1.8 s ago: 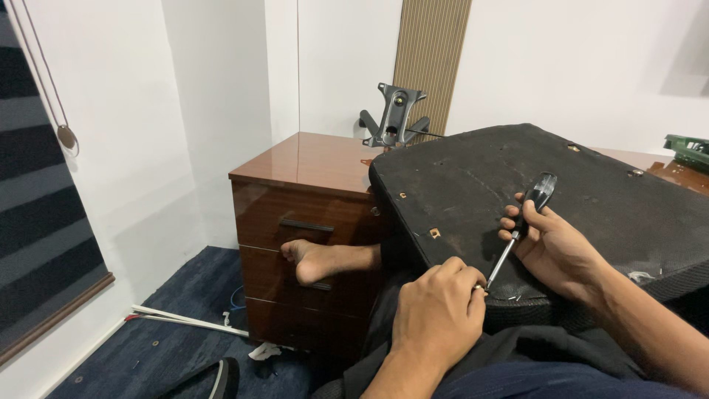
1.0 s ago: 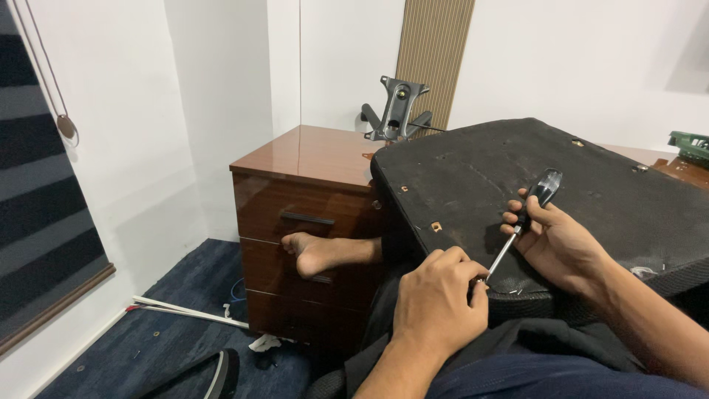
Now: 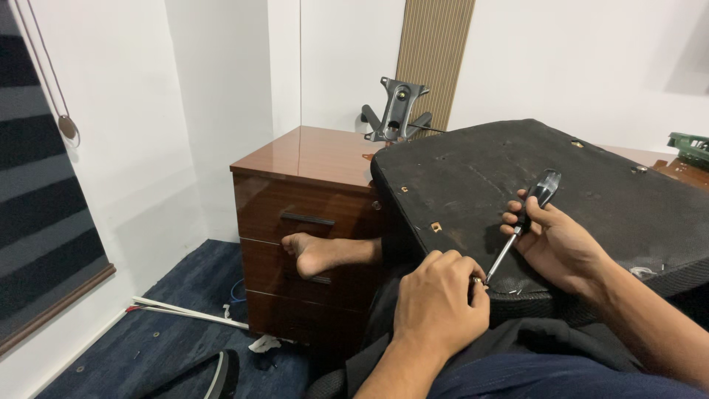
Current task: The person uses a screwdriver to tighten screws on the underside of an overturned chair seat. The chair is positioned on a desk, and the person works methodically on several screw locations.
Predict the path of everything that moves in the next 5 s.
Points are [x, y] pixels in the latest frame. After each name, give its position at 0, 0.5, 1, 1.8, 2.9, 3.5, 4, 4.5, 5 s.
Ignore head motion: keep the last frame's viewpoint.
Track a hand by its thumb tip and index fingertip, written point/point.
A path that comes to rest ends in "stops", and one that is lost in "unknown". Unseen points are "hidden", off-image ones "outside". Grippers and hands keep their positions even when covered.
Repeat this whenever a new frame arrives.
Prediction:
left hand: [478, 287]/[476, 286] [486, 277]/[478, 280] [491, 274]/[482, 279] [492, 275]/[484, 275] [480, 287]/[475, 288] [489, 274]/[481, 278] [479, 283]/[474, 282] [488, 277]/[470, 284] [481, 288]/[474, 286]

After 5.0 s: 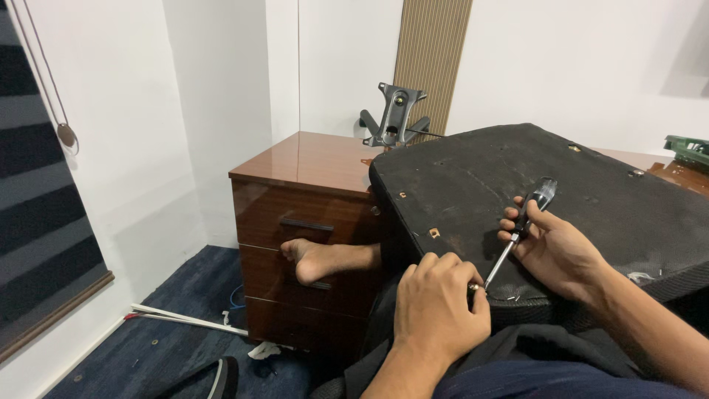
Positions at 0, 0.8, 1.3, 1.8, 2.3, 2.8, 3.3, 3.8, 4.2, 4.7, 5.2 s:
left hand: [480, 294]/[473, 293] [490, 280]/[480, 280] [476, 290]/[474, 291] [478, 287]/[471, 288] [482, 285]/[464, 289] [476, 293]/[472, 296] [478, 287]/[476, 285] [480, 287]/[476, 284] [484, 284]/[474, 288] stops

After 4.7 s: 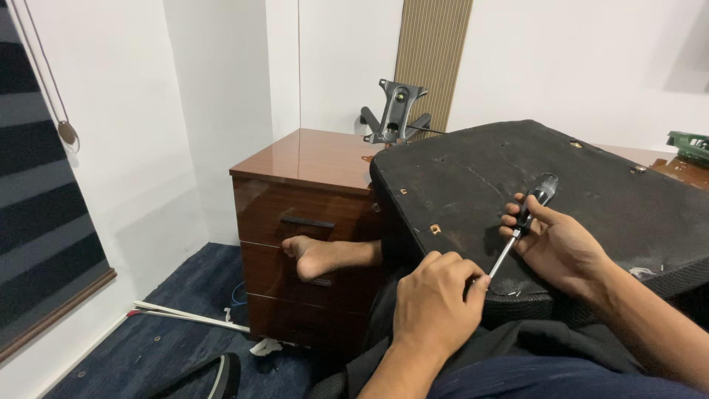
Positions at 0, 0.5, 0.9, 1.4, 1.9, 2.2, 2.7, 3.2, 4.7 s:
left hand: [488, 280]/[477, 285] [487, 277]/[472, 285] [484, 276]/[474, 284] [485, 278]/[474, 284] [480, 286]/[471, 290] [477, 285]/[475, 284] [489, 276]/[480, 270] [481, 282]/[474, 282] [490, 277]/[480, 276]

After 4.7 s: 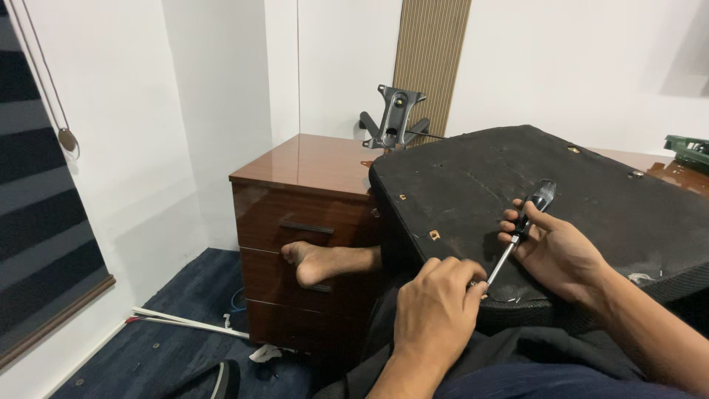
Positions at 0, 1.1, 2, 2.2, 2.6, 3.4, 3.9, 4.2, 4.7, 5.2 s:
left hand: [489, 283]/[480, 283] [482, 287]/[471, 291] [484, 285]/[466, 292] [484, 286]/[471, 290] [480, 288]/[471, 293] [478, 291]/[474, 293] [484, 287]/[465, 294] [481, 286]/[474, 289] [476, 291]/[474, 290] [480, 287]/[474, 291]

